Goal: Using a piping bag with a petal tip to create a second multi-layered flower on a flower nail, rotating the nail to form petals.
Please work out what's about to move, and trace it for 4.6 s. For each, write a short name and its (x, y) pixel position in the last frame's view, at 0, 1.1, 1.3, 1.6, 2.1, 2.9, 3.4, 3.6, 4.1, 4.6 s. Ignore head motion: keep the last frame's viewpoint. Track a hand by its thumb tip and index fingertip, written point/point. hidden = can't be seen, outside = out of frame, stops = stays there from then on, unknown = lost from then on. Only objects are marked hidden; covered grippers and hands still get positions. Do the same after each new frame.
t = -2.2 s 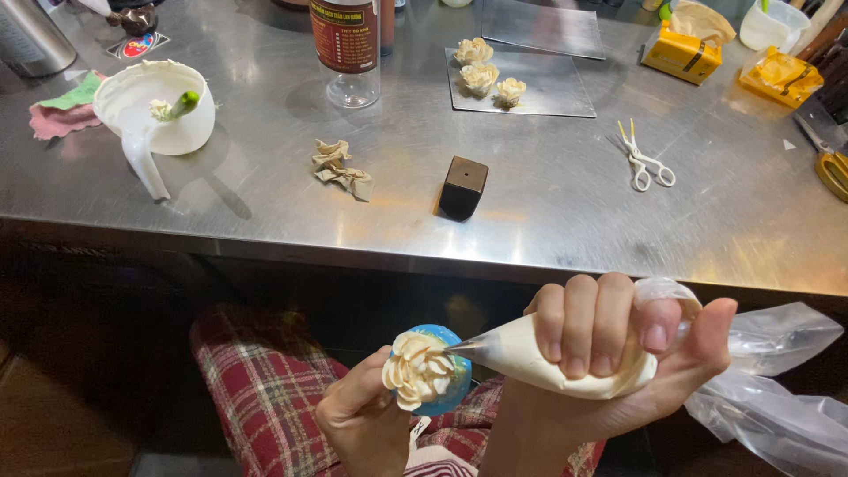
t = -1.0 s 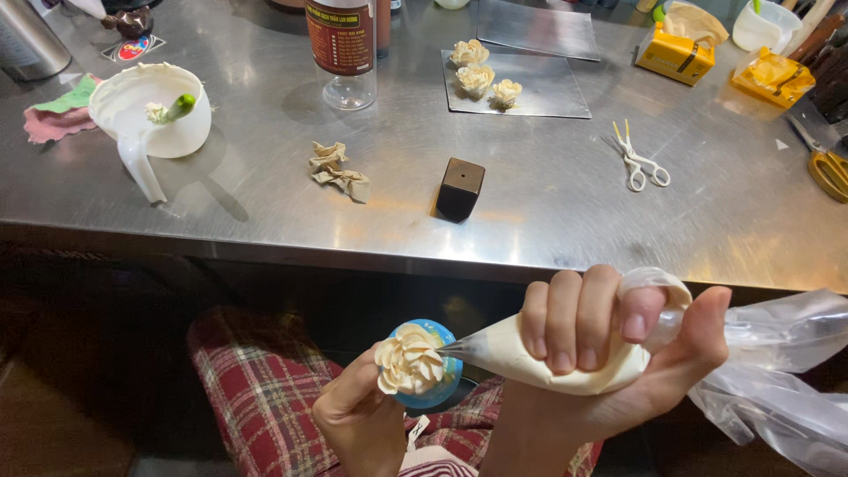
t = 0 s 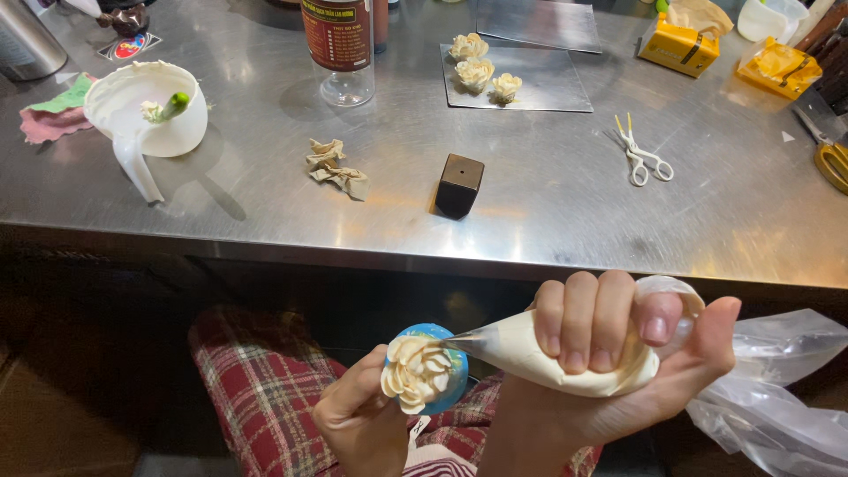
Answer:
left hand: (434, 377)/(418, 371) (420, 375)/(400, 370) (399, 375)/(379, 356) (417, 378)/(406, 373) (425, 380)/(413, 380) (435, 380)/(421, 382) (436, 385)/(422, 378) (436, 386)/(420, 390) (433, 379)/(418, 377) (432, 380)/(416, 382)
right hand: (728, 307)/(642, 349) (709, 312)/(621, 349) (734, 315)/(642, 349) (728, 283)/(641, 318) (706, 277)/(625, 323) (722, 282)/(655, 327) (715, 288)/(653, 327) (711, 290)/(650, 328) (703, 285)/(639, 328) (693, 285)/(629, 327)

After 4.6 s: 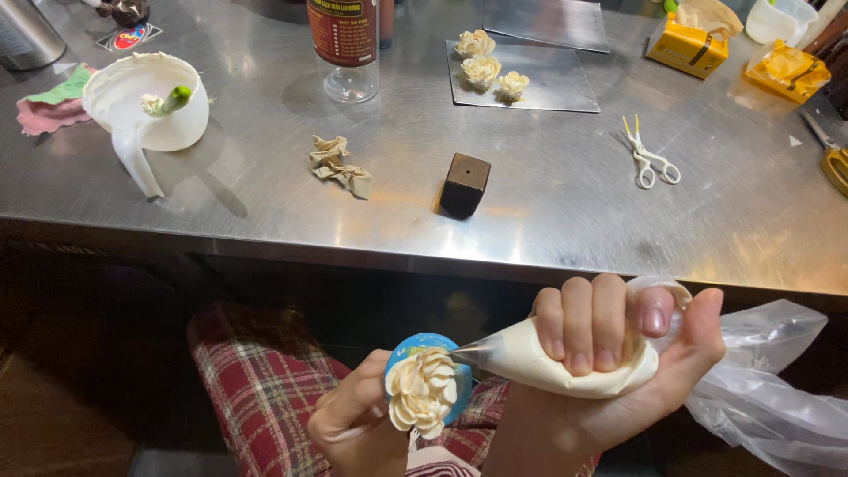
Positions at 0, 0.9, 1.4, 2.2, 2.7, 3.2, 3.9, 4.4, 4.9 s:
piping bag of cream frosting: (588, 356) (590, 362) (587, 368) (600, 374) (598, 371) (586, 367) (598, 359) (594, 359) (611, 364)
blue flower nail with frosting flower: (427, 384) (413, 354) (418, 360) (427, 368) (426, 373) (423, 376) (419, 370) (422, 375) (432, 379)
left hand: (437, 387)/(421, 388) (419, 365)/(402, 344) (427, 370)/(411, 350) (442, 377)/(424, 359) (442, 377)/(424, 376) (430, 379)/(413, 363) (431, 374)/(420, 372) (434, 379)/(421, 371) (445, 382)/(430, 375)
right hand: (713, 299)/(648, 342) (752, 338)/(631, 365) (755, 337)/(628, 370) (779, 349)/(656, 393) (760, 341)/(660, 385) (738, 331)/(639, 375) (758, 314)/(654, 345) (747, 305)/(644, 346) (777, 323)/(674, 356)

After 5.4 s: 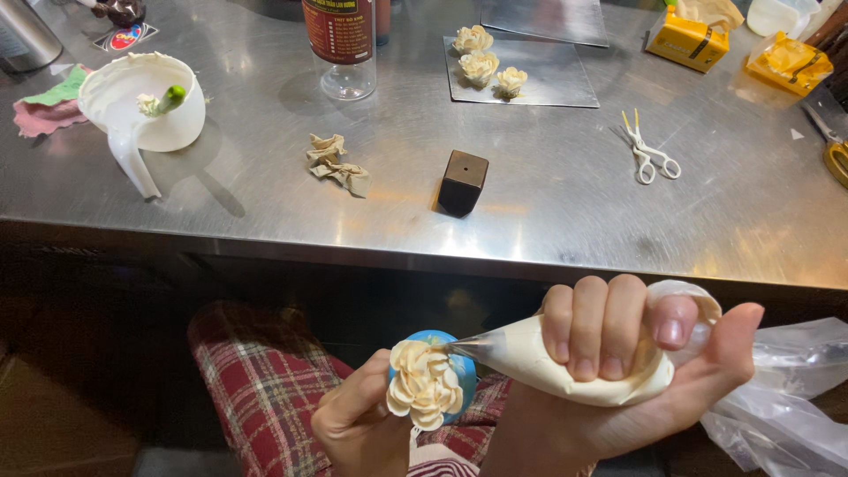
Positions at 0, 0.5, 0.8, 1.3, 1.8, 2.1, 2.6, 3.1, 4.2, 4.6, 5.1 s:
blue flower nail with frosting flower: (429, 379) (427, 380) (424, 379) (414, 380) (422, 383) (424, 386) (433, 389) (433, 390) (431, 392) (418, 390) (418, 394)
left hand: (440, 377)/(424, 383) (440, 377)/(423, 376) (435, 376)/(421, 371) (424, 385)/(411, 380) (421, 383)/(420, 382) (435, 383)/(426, 390) (427, 391)/(426, 391) (442, 397)/(431, 399) (411, 392)/(421, 396) (417, 388)/(417, 394) (424, 400)/(416, 411)
right hand: (750, 314)/(658, 349) (735, 316)/(642, 349) (727, 312)/(634, 350) (765, 318)/(664, 343) (760, 300)/(655, 343) (755, 292)/(662, 341) (777, 299)/(683, 345) (758, 292)/(675, 343) (714, 292)/(650, 336) (756, 313)/(669, 348) (758, 298)/(661, 348)

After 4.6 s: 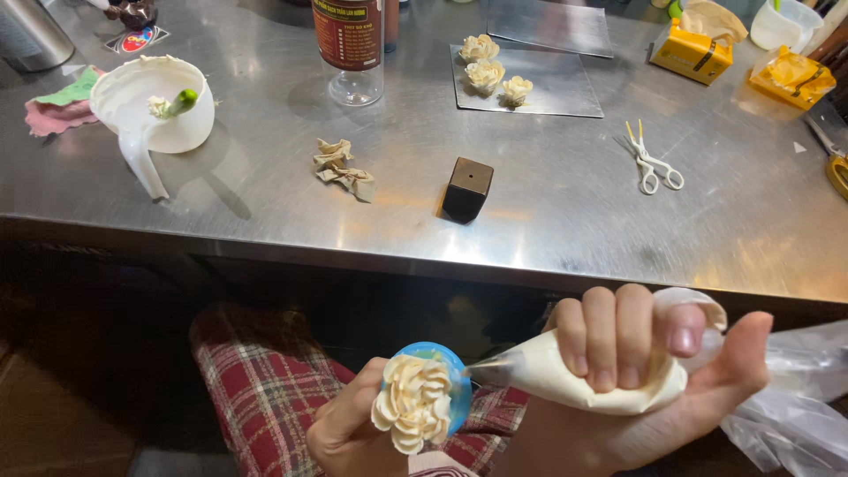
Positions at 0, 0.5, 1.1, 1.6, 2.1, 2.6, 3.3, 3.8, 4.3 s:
piping bag of cream frosting: (607, 372) (602, 371) (612, 371) (615, 373) (598, 366) (589, 364) (583, 366) (604, 393) (601, 393)
left hand: (419, 394)/(419, 400) (426, 406)/(418, 417) (439, 410)/(431, 402) (441, 405)/(437, 403) (434, 411)/(428, 408) (438, 415)/(426, 401) (409, 400)/(408, 391) (392, 394)/(400, 379) (429, 392)/(422, 388)
right hand: (759, 325)/(674, 358) (762, 311)/(666, 359) (775, 311)/(683, 355) (780, 321)/(685, 361) (742, 311)/(661, 354) (729, 313)/(648, 354) (720, 314)/(635, 356) (809, 364)/(663, 398) (805, 361)/(664, 407)

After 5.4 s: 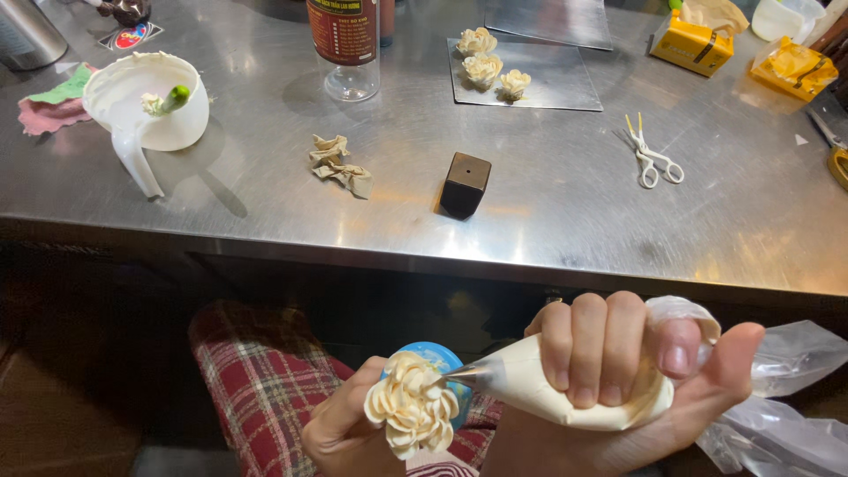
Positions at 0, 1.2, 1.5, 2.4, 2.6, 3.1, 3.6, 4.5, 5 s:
piping bag of cream frosting: (594, 382) (602, 375) (603, 375) (604, 373) (600, 374) (595, 375) (585, 343) (591, 351) (591, 350)
blue flower nail with frosting flower: (417, 399) (421, 401) (422, 405) (427, 408) (426, 411) (420, 412) (409, 380) (416, 388) (418, 392)
left hand: (431, 397)/(419, 397) (429, 425)/(413, 403) (462, 452)/(423, 414) (431, 446)/(429, 417) (429, 446)/(422, 417) (426, 442)/(413, 424) (417, 381)/(407, 376) (417, 393)/(415, 384) (432, 389)/(418, 392)
right hand: (753, 331)/(665, 381) (770, 306)/(663, 356) (770, 308)/(663, 357) (748, 308)/(673, 356) (739, 309)/(672, 354) (735, 310)/(656, 357) (721, 287)/(635, 325) (739, 293)/(652, 332) (733, 300)/(651, 337)

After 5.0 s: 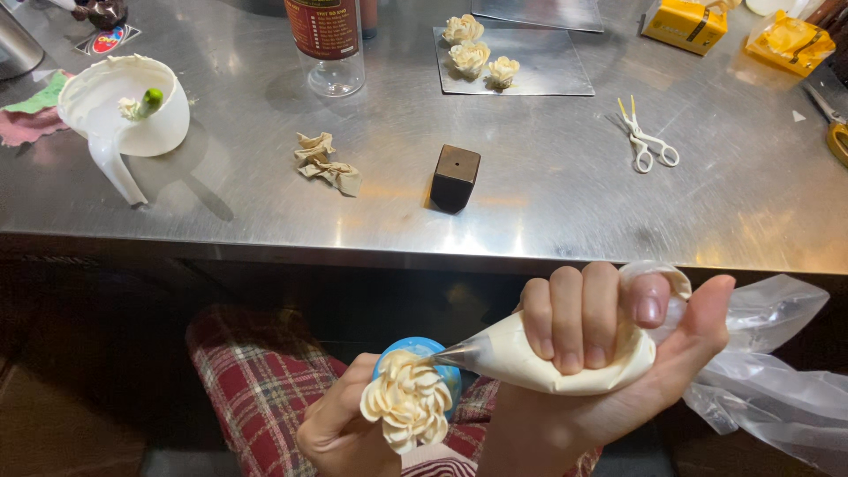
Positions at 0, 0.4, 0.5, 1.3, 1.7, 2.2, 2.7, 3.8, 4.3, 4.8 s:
piping bag of cream frosting: (579, 348) (576, 351) (573, 351) (565, 356) (579, 352) (571, 356) (583, 360) (591, 362) (581, 360) (588, 365)
blue flower nail with frosting flower: (409, 394) (411, 394) (410, 396) (397, 393) (389, 376) (405, 391) (413, 396) (416, 406) (413, 408) (399, 403)
left hand: (424, 390)/(410, 394) (415, 402)/(407, 397) (412, 409)/(406, 401) (403, 398)/(392, 398) (387, 377)/(360, 351) (396, 393)/(393, 392) (389, 401)/(398, 400) (415, 420)/(412, 401) (418, 417)/(409, 403) (399, 410)/(395, 404)
right hand: (725, 290)/(639, 334) (717, 293)/(633, 336) (714, 292)/(632, 334) (702, 293)/(617, 340) (730, 293)/(631, 330) (721, 287)/(619, 331) (736, 283)/(638, 332) (729, 298)/(657, 343) (718, 295)/(636, 342) (742, 305)/(641, 351)

